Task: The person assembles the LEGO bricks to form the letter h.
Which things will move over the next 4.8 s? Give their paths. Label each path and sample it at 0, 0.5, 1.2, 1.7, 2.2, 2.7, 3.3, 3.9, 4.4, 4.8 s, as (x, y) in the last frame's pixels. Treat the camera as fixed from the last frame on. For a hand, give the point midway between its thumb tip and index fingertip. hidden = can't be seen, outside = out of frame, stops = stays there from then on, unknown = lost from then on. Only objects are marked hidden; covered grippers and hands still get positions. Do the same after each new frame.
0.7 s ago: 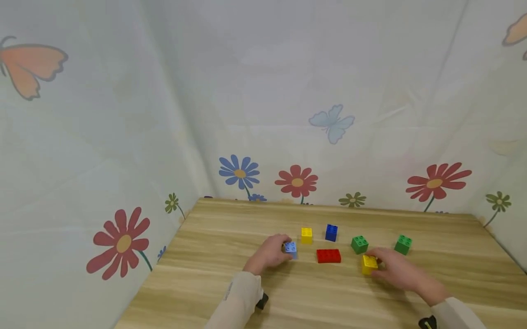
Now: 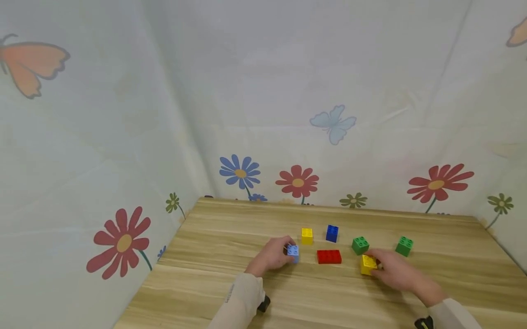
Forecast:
light blue square brick: (293, 253) (295, 256) (289, 262) (283, 256) stops
yellow square brick: (368, 265) (356, 259) (324, 257) (303, 254) (290, 246) (282, 243) stops
left hand: (290, 251) (291, 254) (284, 261) (279, 255) (278, 251) (277, 250) stops
right hand: (358, 262) (345, 255) (315, 253) (295, 250) (283, 243) (277, 240) stops

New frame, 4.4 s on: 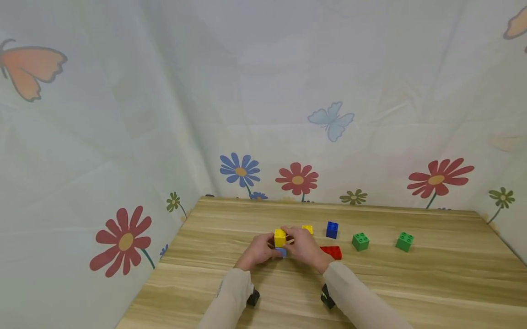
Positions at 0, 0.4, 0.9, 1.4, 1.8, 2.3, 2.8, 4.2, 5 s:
left hand: (277, 244) (277, 244) (277, 245) (277, 246) (277, 244) (276, 243) (275, 241) (268, 243) (273, 260)
right hand: (276, 235) (277, 235) (276, 236) (275, 237) (275, 237) (275, 234) (274, 233) (277, 234) (314, 247)

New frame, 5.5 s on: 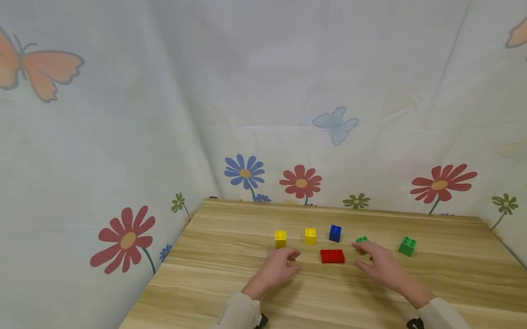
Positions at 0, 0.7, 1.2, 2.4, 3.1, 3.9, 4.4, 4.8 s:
yellow square brick: (310, 236) (310, 236) (310, 236) (312, 235) (314, 242) (312, 251) (311, 257) (310, 260)
green square brick: (408, 246) (408, 246) (408, 246) (407, 245) (408, 245) (404, 245) (395, 255) (384, 262)
left hand: (295, 258) (305, 245) (305, 236) (308, 230) (310, 238) (309, 247) (306, 253) (306, 258)
right hand: (345, 251) (375, 248) (391, 241) (394, 236) (396, 241) (393, 242) (382, 250) (371, 257)

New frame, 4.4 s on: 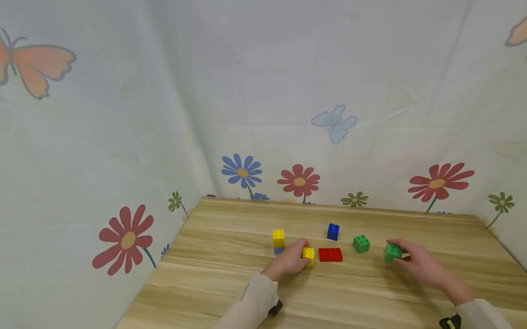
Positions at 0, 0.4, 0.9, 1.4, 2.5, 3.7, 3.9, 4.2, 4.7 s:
yellow square brick: (309, 256) (308, 259) (307, 263) (307, 265) (306, 269) (308, 268) (308, 267) (308, 265) (307, 262)
green square brick: (393, 253) (382, 260) (359, 269) (340, 271) (313, 259) (308, 253) (308, 252) stops
left hand: (304, 252) (304, 257) (303, 260) (301, 263) (300, 263) (300, 257) (300, 256) stops
right hand: (380, 248) (368, 256) (347, 265) (329, 267) (304, 254) (299, 250) (299, 249) (299, 248) (298, 245)

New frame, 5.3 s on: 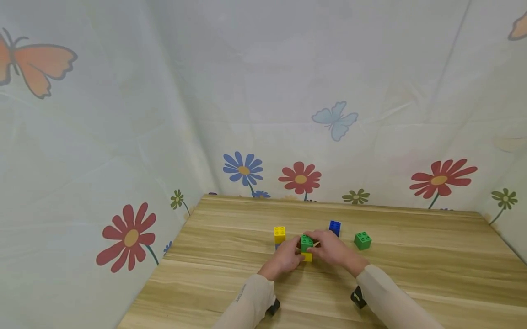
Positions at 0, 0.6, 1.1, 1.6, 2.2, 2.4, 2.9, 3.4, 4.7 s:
left hand: (300, 247) (299, 243) (299, 243) (299, 242) (301, 241) (301, 241) (301, 240) (301, 241) (279, 251)
right hand: (298, 240) (298, 238) (298, 237) (299, 236) (300, 235) (300, 234) (301, 233) (302, 232) (325, 250)

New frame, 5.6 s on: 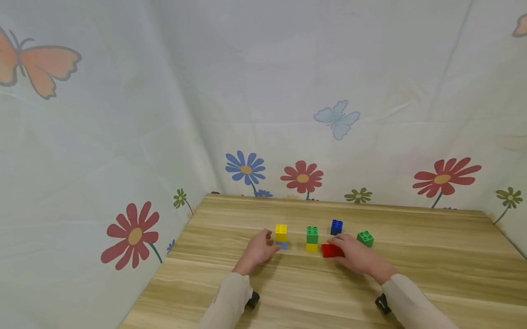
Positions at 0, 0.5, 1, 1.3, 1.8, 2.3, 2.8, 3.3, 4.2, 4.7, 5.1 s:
light blue square brick: (282, 246) (284, 246) (283, 246) (283, 247) (284, 251) (288, 259) (295, 264) (300, 268) (309, 271) (311, 272) (314, 273)
yellow square brick: (282, 233) (281, 233) (282, 233) (281, 233) (281, 238) (286, 244) (293, 250) (299, 254) (309, 257) (310, 258) (313, 261)
flat red rectangular brick: (332, 250) (331, 250) (330, 250) (330, 252) (330, 254) (332, 256) (334, 258) (332, 259) (328, 252) (322, 250) (319, 250)
left hand: (271, 237) (275, 232) (278, 235) (278, 236) (277, 242) (282, 248) (289, 253) (295, 258) (303, 261) (306, 262) (308, 262)
right hand: (323, 249) (321, 249) (321, 249) (320, 250) (321, 252) (323, 254) (324, 256) (322, 256) (318, 251) (312, 249) (309, 249)

